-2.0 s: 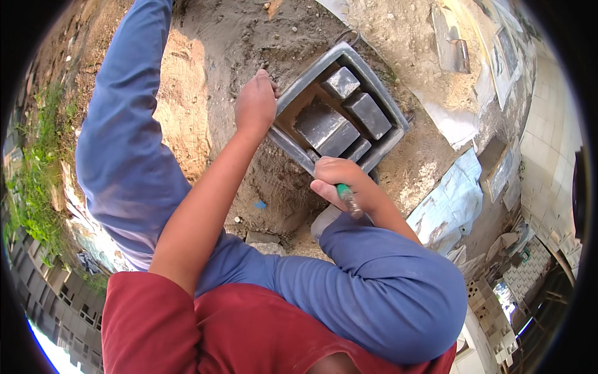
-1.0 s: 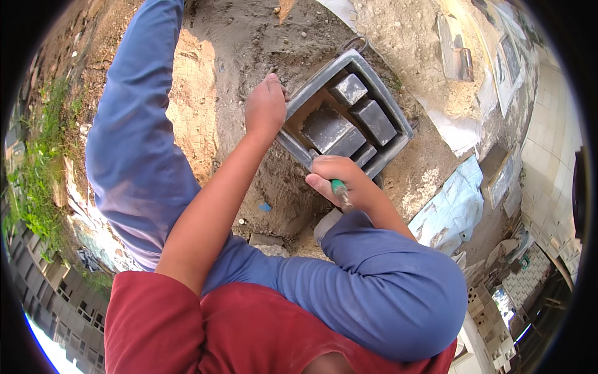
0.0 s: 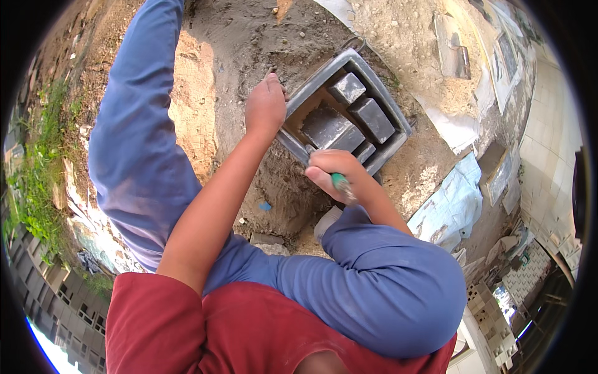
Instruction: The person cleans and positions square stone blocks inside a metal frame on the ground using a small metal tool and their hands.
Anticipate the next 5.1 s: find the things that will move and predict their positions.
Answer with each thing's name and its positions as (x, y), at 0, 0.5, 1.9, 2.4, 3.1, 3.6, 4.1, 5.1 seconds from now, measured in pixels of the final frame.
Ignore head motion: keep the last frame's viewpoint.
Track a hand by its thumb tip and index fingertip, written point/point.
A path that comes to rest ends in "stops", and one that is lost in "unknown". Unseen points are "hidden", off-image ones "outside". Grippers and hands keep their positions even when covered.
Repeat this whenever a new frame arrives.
metal chisel with green grip: (337, 180) (325, 170) (313, 159) (303, 151) (332, 137) (318, 152) hidden hidden
left hand: (273, 75)/(282, 94) (273, 75)/(282, 94) (248, 71)/(281, 93) (248, 71)/(280, 93) (268, 67)/(284, 92) (266, 64)/(275, 89) (264, 62)/(273, 89) (258, 62)/(266, 88)
right hand: (307, 175)/(326, 177) (293, 163)/(311, 165) (281, 152)/(300, 153) (279, 147)/(296, 149) (305, 149)/(322, 147) (318, 145)/(324, 149) (315, 127)/(326, 148) (331, 151)/(330, 165)

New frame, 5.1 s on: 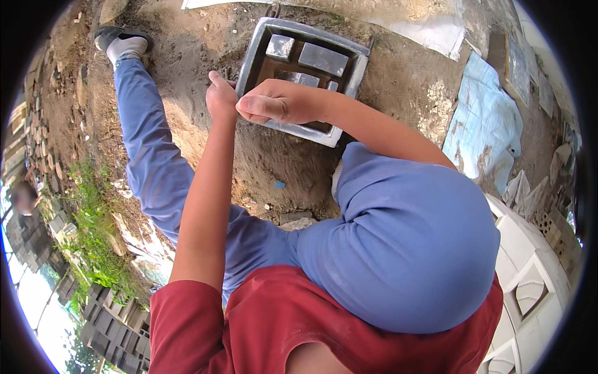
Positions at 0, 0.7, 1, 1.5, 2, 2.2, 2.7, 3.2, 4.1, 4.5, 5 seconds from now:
metal chisel with green grip: hidden hidden (294, 131) (289, 130) (284, 126) (290, 127) (307, 138) (319, 139) (346, 130) (335, 129) (332, 144)
right hand: (241, 101)/(272, 116) (279, 114)/(302, 123) (295, 128)/(313, 128) (305, 135)/(319, 132) (310, 125)/(326, 130) (313, 124)/(324, 131) (323, 137)/(333, 136) (338, 148)/(345, 136) (318, 131)/(339, 135) (305, 131)/(323, 136) (303, 147)/(326, 146)

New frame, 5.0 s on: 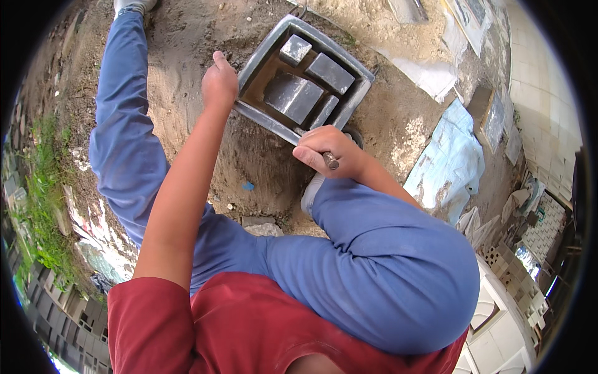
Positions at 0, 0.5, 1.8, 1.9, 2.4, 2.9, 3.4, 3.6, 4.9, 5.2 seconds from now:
metal chisel with green grip: (327, 157) (323, 146) (292, 100) (283, 101) (275, 81) (255, 92) (247, 97) (261, 96) (306, 121) (289, 118)
left hand: (219, 51)/(234, 73) (219, 52)/(234, 73) (223, 55)/(247, 76) (224, 55)/(249, 76) (222, 55)/(247, 76) (214, 54)/(245, 72) (193, 70)/(227, 67) (195, 68)/(228, 65) (202, 63)/(231, 65) (202, 64)/(232, 65)
right hand: (299, 153)/(318, 158) (292, 140)/(310, 147) (263, 98)/(276, 111) (261, 95)/(272, 108) (239, 74)/(254, 95) (224, 85)/(241, 102) (218, 94)/(238, 105) (232, 88)/(249, 101) (289, 141)/(307, 130) (309, 116)/(294, 127)

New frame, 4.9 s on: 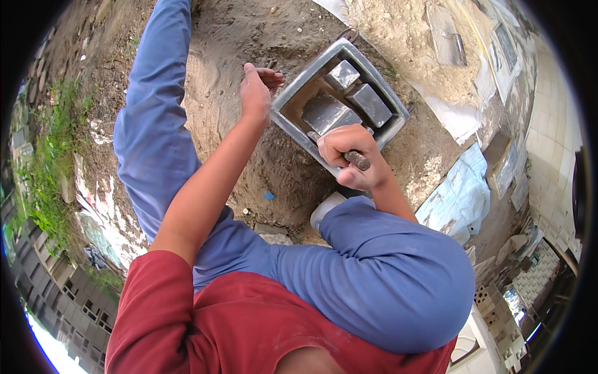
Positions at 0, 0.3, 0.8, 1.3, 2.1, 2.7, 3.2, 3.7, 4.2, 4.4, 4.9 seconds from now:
metal chisel with green grip: (350, 155) (340, 153) (304, 114) (293, 121) (288, 119) (296, 124) (314, 135) (333, 152) (334, 147) (350, 147) (330, 139)
left hand: (245, 65)/(273, 73) (245, 66)/(274, 74) (239, 70)/(271, 74) (235, 72)/(261, 71) (231, 74)/(259, 73) (229, 73)/(259, 71) (230, 72)/(259, 71) (232, 71)/(261, 70) (234, 71)/(264, 71) stops
right hand: (335, 174)/(346, 161) (366, 161)/(337, 158) (317, 108)/(309, 128) (296, 119)/(301, 130) (285, 122)/(293, 129) (305, 124)/(304, 133) (329, 145)/(317, 144) (349, 169)/(331, 155) (350, 156)/(337, 155) (378, 147)/(361, 156) (339, 134)/(333, 146)

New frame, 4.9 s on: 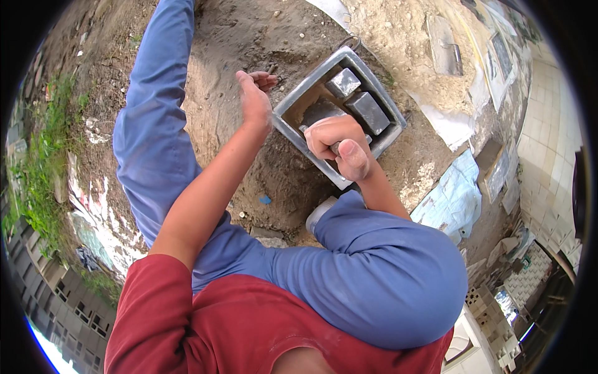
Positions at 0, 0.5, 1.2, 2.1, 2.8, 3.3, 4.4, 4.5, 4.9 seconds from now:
metal chisel with green grip: (334, 147) (312, 122) (312, 121) (310, 116) (349, 108) (356, 85) (327, 117) (327, 119) (327, 112)
left hand: (236, 73)/(266, 74) (236, 73)/(266, 74) (233, 73)/(264, 76) (238, 70)/(263, 74) (259, 68)/(262, 71) stops
right hand: (345, 143)/(335, 153) (315, 111)/(314, 129) (332, 115)/(318, 131) (333, 118)/(314, 125) (389, 90)/(345, 117) (411, 80)/(367, 90) (348, 119)/(319, 124) (348, 119)/(322, 125) (346, 111)/(327, 122)

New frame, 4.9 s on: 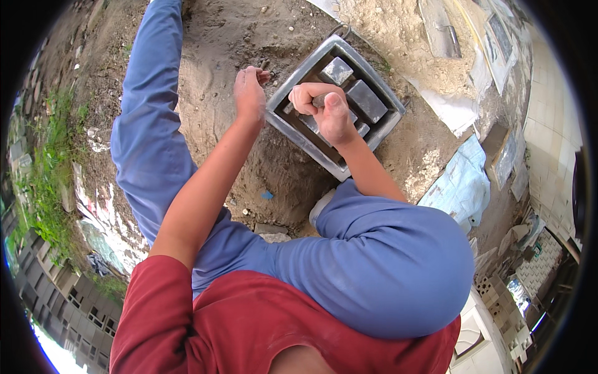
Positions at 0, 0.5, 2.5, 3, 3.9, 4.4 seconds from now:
metal chisel with green grip: (317, 102) (321, 104) (338, 110) (334, 99) (318, 112) (316, 112)
left hand: (251, 66)/(261, 70) (249, 65)/(264, 67) (231, 65)/(266, 67) stops
right hand: (334, 98)/(320, 112) (332, 97)/(318, 111) (354, 105)/(329, 111) (355, 99)/(335, 106) (339, 109)/(318, 114) (336, 106)/(316, 116)

